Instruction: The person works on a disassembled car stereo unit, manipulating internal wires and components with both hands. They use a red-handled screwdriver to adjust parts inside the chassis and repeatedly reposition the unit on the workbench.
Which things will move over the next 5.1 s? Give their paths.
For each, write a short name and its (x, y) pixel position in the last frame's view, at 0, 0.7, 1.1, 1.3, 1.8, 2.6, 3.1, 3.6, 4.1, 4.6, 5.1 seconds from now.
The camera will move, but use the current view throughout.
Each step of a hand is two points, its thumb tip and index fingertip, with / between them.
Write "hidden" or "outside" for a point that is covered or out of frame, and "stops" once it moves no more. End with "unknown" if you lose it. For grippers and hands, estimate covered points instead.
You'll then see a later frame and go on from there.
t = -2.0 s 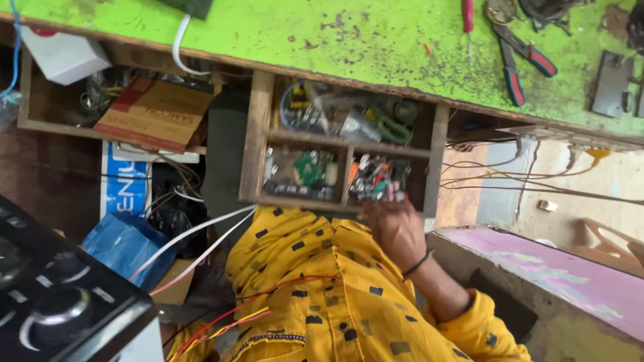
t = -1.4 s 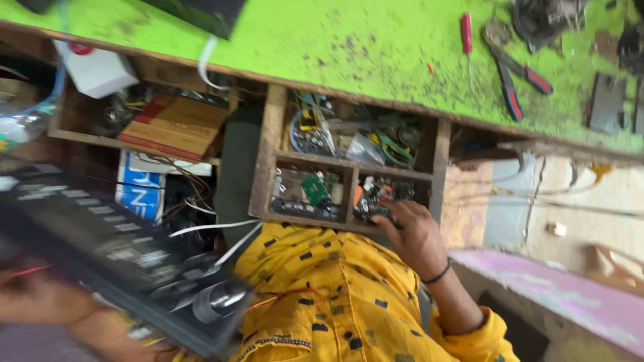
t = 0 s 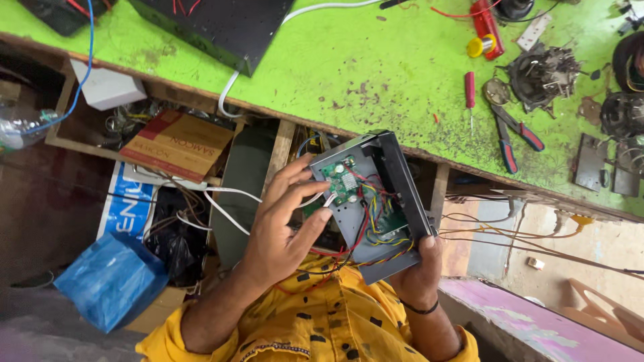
car stereo unit with black faceplate: (372, 206) (352, 250) (318, 296) (320, 295) (307, 272) (322, 295) (315, 341) (310, 312) (306, 315) (287, 314) (288, 325)
large red-handled screwdriver: (483, 18) (483, 18) (483, 18) (483, 18) outside (473, 186) (568, 266) (364, 237) (384, 245) (357, 247) (353, 264)
left hand: (328, 213)/(326, 187) (316, 232)/(316, 206) (319, 271)/(324, 254) (316, 260)/(322, 250) (284, 235)/(308, 227) (333, 188)/(344, 180) (338, 261)/(342, 206) (333, 233)/(348, 219) (331, 229)/(346, 218) (312, 231)/(328, 221) (315, 243)/(328, 233)
right hand: (431, 243)/(404, 218) (354, 321)/(403, 275) (368, 318)/(372, 280) (516, 100)/(517, 102) (521, 13)/outside (501, 153)/(483, 145) (603, 230)/(609, 214) (493, 211)/(517, 207) (441, 244)/(433, 231) (417, 258)/(407, 241) (408, 271)/(399, 254)

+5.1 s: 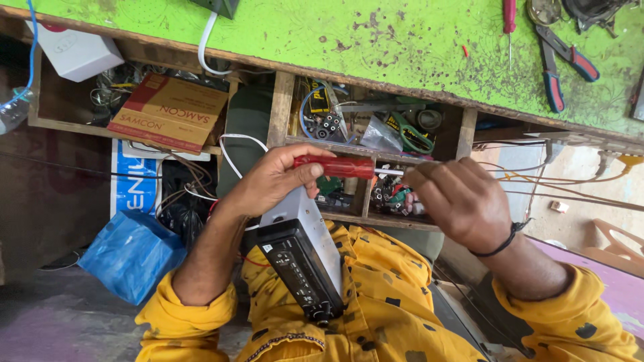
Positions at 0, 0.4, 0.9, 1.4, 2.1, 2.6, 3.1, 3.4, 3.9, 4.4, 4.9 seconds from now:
car stereo unit with black faceplate: (300, 253) (303, 263) (307, 263) (291, 279) (266, 315) (246, 344) outside outside (208, 354) (268, 146) (273, 194)
large red-handled screwdriver: (360, 169) (355, 183) (356, 182) (468, 236) (375, 248) (376, 290) outside outside (537, 94) outside (497, 2)
left hand: (320, 170)/(334, 160) (321, 181)/(333, 173) (332, 181)/(340, 173) (256, 202)/(289, 216) (257, 295)/(266, 259) (243, 312)/(241, 298) outside/(211, 342) (209, 353)/(203, 333) (178, 297)/(190, 266) (187, 192)/(194, 164) (239, 242)/(225, 206)
right hand: (422, 188)/(412, 169) (392, 201)/(387, 186) (366, 214)/(377, 165) (488, 227)/(508, 193) (385, 245)/(435, 200) (386, 276)/(449, 226) (395, 342)/(458, 279) (450, 333)/(471, 288) (455, 149)/(460, 153) (463, 62)/(491, 10) (301, 254)/(298, 246)

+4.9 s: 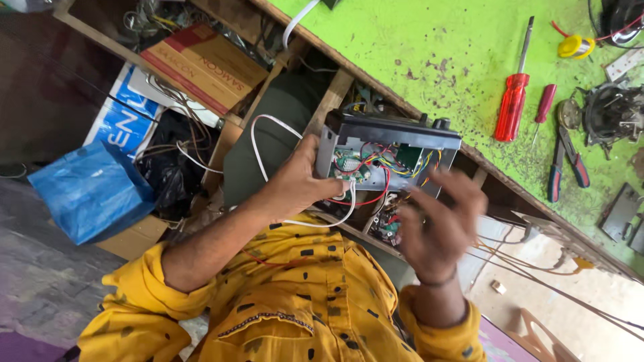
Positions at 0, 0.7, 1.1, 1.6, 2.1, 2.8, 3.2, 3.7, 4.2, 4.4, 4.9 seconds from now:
car stereo unit with black faceplate: (384, 156) (310, 183) (299, 188) (292, 193) (292, 196) (293, 198) (298, 195) (301, 196) (303, 202) (301, 203) (306, 205)
left hand: (345, 182)/(337, 154) (286, 195)/(287, 183) (277, 201)/(279, 188) (271, 204)/(274, 191) (270, 208)/(272, 194) (272, 210)/(273, 196) (276, 208)/(278, 189) (279, 207)/(276, 192) (281, 215)/(280, 198) (280, 219)/(282, 195) (284, 222)/(286, 201)
right hand: (409, 198)/(414, 190) (296, 186)/(284, 175) (285, 188)/(273, 180) (281, 192)/(277, 187) (280, 196)/(271, 189) (282, 199)/(273, 191) (287, 194)/(281, 189) (288, 195)/(281, 189) (290, 203)/(285, 196) (289, 205)/(285, 201) (291, 207)/(290, 203)

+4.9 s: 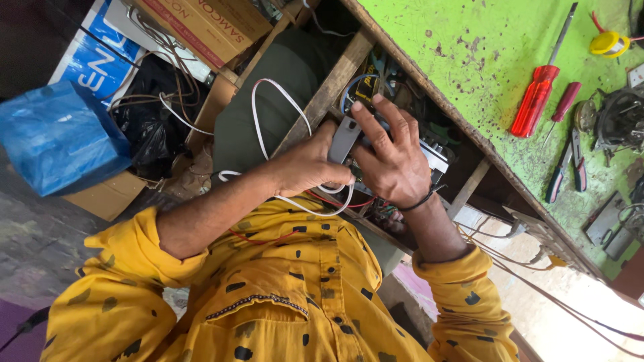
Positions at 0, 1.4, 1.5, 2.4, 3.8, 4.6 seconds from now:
car stereo unit with black faceplate: (386, 155) (391, 132) (392, 127) (397, 122) (392, 137) (394, 139)
left hand: (348, 178)/(346, 147) (339, 168)/(331, 135) (338, 167)/(331, 133) (345, 167)/(338, 128) (343, 164)/(345, 135) (336, 150)/(347, 133)
right hand: (363, 155)/(366, 148) (365, 177)/(372, 164) (366, 176)/(372, 164) (373, 175)/(379, 157) (364, 170)/(372, 166) (363, 173)/(372, 169)

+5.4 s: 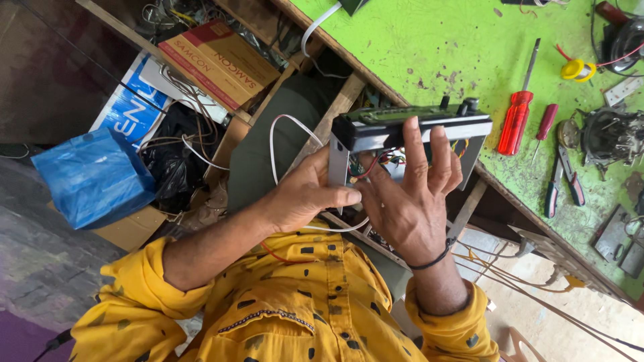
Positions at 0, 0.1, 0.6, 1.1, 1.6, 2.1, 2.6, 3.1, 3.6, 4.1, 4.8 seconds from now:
car stereo unit with black faceplate: (404, 151) (403, 154) (391, 166) (388, 170) (387, 177) (399, 184) (388, 211) (383, 229) (382, 232) stops
left hand: (353, 197)/(365, 153) (352, 199)/(366, 156) (342, 203)/(354, 170) (338, 207)/(337, 171) (340, 214)/(342, 170) (352, 215)/(356, 178) (351, 233)/(357, 196) (345, 233)/(357, 215) (344, 240)/(344, 218) (344, 246)/(345, 225) (348, 248)/(360, 227)
right hand: (360, 182)/(366, 160) (359, 186)/(364, 165) (348, 196)/(350, 170) (344, 198)/(348, 171) (352, 204)/(359, 189) (354, 202)/(357, 185) (357, 229)/(365, 204) (355, 238)/(359, 212) (353, 240)/(358, 215) (352, 244)/(359, 220) (360, 266)/(379, 242)

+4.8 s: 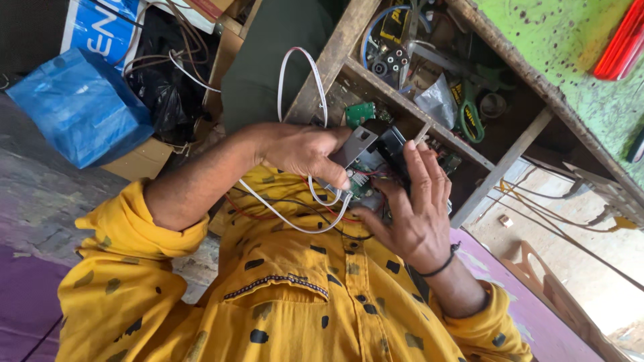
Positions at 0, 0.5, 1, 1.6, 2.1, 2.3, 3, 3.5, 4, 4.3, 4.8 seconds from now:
car stereo unit with black faceplate: (387, 173) (387, 171) (394, 160) outside outside outside outside outside outside outside outside
left hand: (346, 188)/(364, 160) (348, 180)/(372, 145) (352, 169)/(371, 139) outside outside outside outside outside outside outside outside
right hand: (360, 205)/(384, 180) (360, 197)/(376, 169) (368, 189)/(379, 158) (516, 27)/outside outside outside outside outside outside outside outside

